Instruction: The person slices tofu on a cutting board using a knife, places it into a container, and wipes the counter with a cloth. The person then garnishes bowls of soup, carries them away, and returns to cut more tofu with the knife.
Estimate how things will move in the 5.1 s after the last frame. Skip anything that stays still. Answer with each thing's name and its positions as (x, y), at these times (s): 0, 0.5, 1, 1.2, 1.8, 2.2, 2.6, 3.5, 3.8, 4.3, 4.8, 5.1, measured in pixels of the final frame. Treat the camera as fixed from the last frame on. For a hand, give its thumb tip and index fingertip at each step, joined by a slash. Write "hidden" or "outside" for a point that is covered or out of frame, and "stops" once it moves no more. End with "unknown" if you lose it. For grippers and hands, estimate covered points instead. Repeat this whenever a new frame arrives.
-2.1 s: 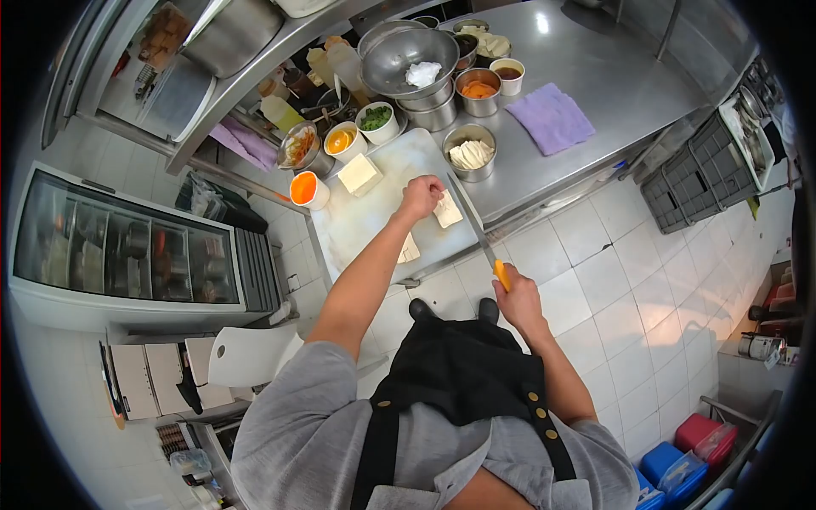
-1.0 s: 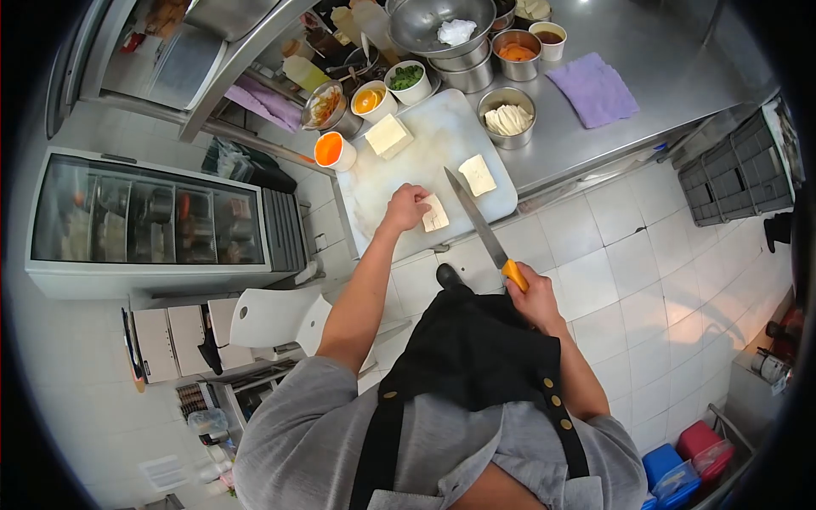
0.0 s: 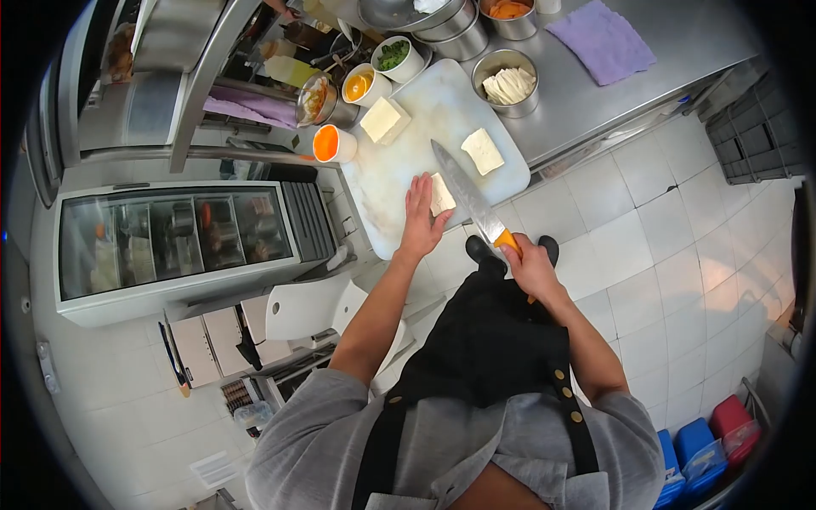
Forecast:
chef's knife with orange handle: (479, 209) (520, 201) (543, 205) (541, 202) (534, 198) (521, 189) (513, 186) (511, 171) (508, 169) stops
flat tofu slab: (439, 195) (438, 198) (466, 181) (483, 156) stops
left hand: (449, 206)/(428, 173) (431, 189)/(427, 178) (463, 174)/(462, 165) (477, 148)/(476, 141) (468, 157)/(449, 136) (466, 165)/(438, 143) (461, 150)/(441, 131) (478, 147)/(473, 132) stops
right hand: (503, 243)/(510, 239) (542, 243)/(548, 231) (559, 243)/(566, 234) (560, 243)/(566, 233) (553, 247)/(560, 228) (544, 236)/(546, 209) (536, 232)/(537, 204) (530, 214)/(535, 191) (527, 215)/(532, 193) (518, 219)/(526, 196) stops

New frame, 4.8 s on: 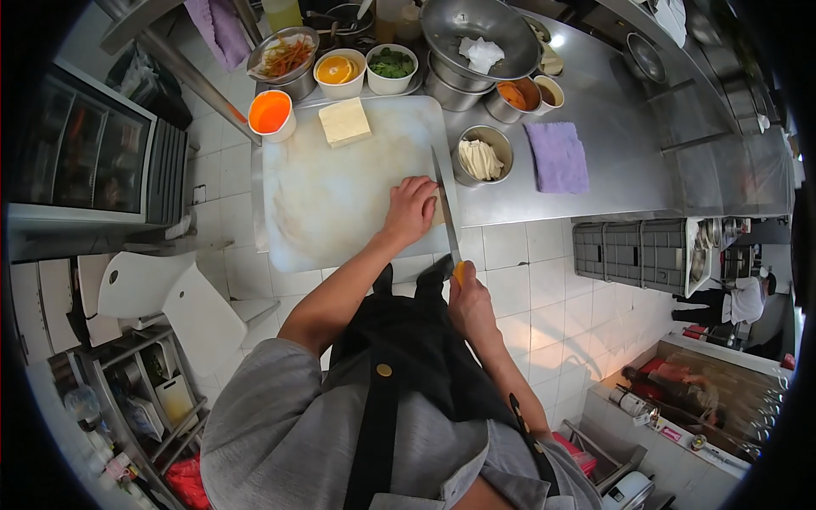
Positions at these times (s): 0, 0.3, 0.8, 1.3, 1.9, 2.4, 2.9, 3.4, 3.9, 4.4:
chef's knife with orange handle: (451, 233) (449, 232) (488, 211) (503, 202) (457, 227) (450, 226) (445, 223) (488, 200) (503, 189) (457, 222)
thin tofu strip: hidden hidden (480, 175) (497, 161) hidden hidden hidden hidden hidden hidden
thin tofu strip: hidden hidden hidden hidden hidden hidden hidden (484, 173) (501, 155) hidden
left hand: (431, 198)/(436, 183) (431, 199)/(436, 183) (464, 179)/(462, 165) (490, 163)/(482, 154) (425, 192)/(430, 181) (426, 195)/(434, 185) (427, 196)/(434, 185) (476, 181)/(471, 165) (500, 158)/(489, 149) (427, 193)/(429, 182)
right hand: (453, 276)/(465, 260) (449, 273)/(463, 257) (495, 260)/(499, 231) (507, 236)/(506, 207) (458, 266)/(469, 251) (452, 267)/(464, 253) (443, 262)/(458, 248) (499, 245)/(502, 214) (508, 223)/(506, 190) (458, 265)/(468, 249)

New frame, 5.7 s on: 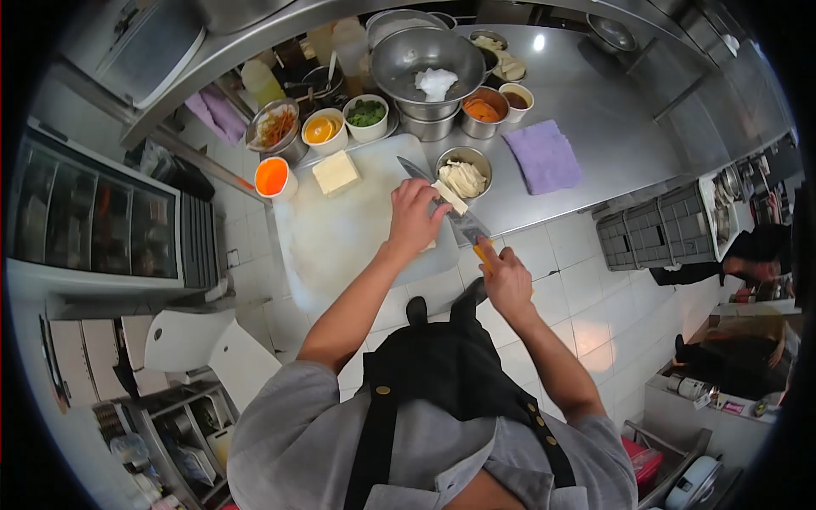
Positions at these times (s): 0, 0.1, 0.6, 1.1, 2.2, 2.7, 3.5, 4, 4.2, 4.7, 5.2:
chef's knife with orange handle: (465, 222) (472, 214) (443, 224) (441, 244) (458, 233) (486, 202) (438, 251) (432, 248) (444, 239) (480, 200) (455, 218)
thin tofu strip: hidden hidden hidden hidden (443, 209) (479, 183) hidden hidden hidden hidden hidden
thin tofu strip: hidden hidden hidden hidden hidden hidden hidden hidden (433, 219) (471, 173) hidden
left hand: (442, 202)/(434, 190) (454, 197)/(444, 187) (451, 176)/(445, 171) (415, 219)/(416, 211) (431, 210)/(426, 200) (479, 171)/(470, 167) (414, 222)/(415, 214) (414, 224)/(415, 212) (416, 219)/(414, 209) (472, 182)/(463, 175) (426, 189)/(422, 182)
right hand: (483, 264)/(482, 235) (493, 252)/(488, 222) (465, 263)/(462, 234) (449, 281)/(457, 264) (475, 272)/(473, 243) (505, 231)/(494, 204) (443, 286)/(452, 269) (439, 284)/(452, 267) (458, 279)/(464, 251) (496, 232)/(491, 204) (475, 260)/(472, 233)

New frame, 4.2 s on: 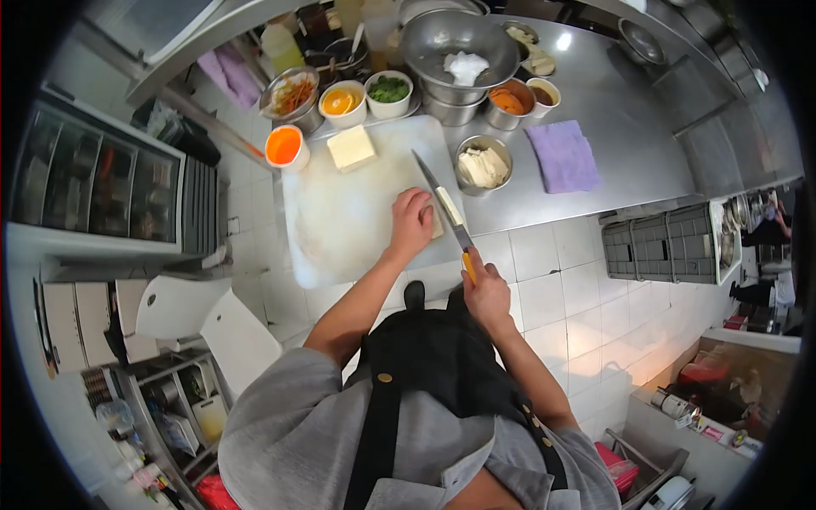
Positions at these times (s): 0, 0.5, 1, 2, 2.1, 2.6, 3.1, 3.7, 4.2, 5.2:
chef's knife with orange handle: (458, 227) (499, 192) (472, 207) (447, 240) (446, 239) (474, 216) (478, 202) (448, 235) (443, 238) (505, 192)
thin tofu strip: (449, 205) (492, 163) hidden hidden hidden hidden hidden hidden hidden hidden
left hand: (430, 204)/(430, 193) (492, 173)/(484, 164) (446, 174)/(443, 167) (425, 209)/(427, 198) (425, 208)/(428, 198) (452, 192)/(447, 184) (487, 170)/(482, 163) (423, 206)/(424, 198) (424, 206)/(424, 200) (493, 171)/(481, 166)
right hand: (467, 270)/(477, 242) (511, 227)/(510, 198) (487, 252)/(488, 224) (451, 279)/(462, 262) (449, 276)/(461, 259) (490, 262)/(493, 230) (498, 242)/(495, 213) (455, 275)/(465, 256) (449, 277)/(460, 259) (524, 229)/(514, 198)

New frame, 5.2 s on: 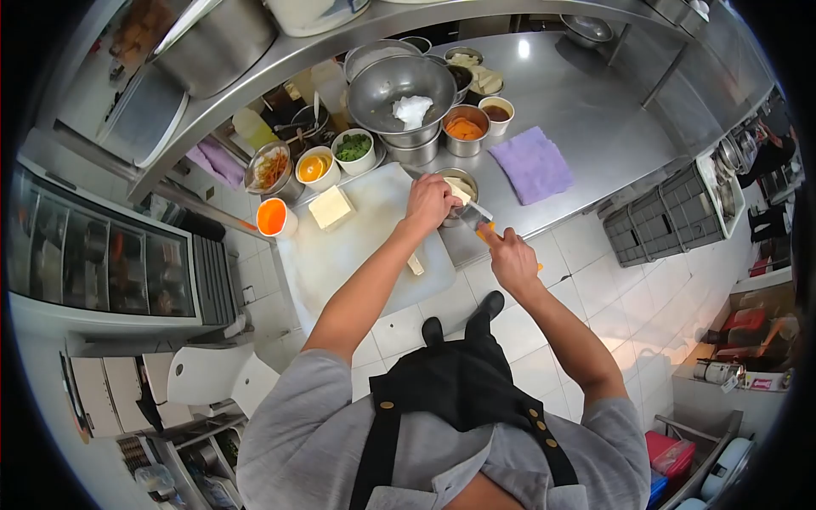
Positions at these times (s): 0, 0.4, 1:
chef's knife with orange handle: (473, 217) (445, 249) (425, 275)
left hand: (459, 200)/(447, 199) (403, 220)/(399, 215) (400, 249)/(400, 243)
right hand: (499, 247)/(483, 221) (464, 282)/(467, 258) (438, 308)/(444, 291)

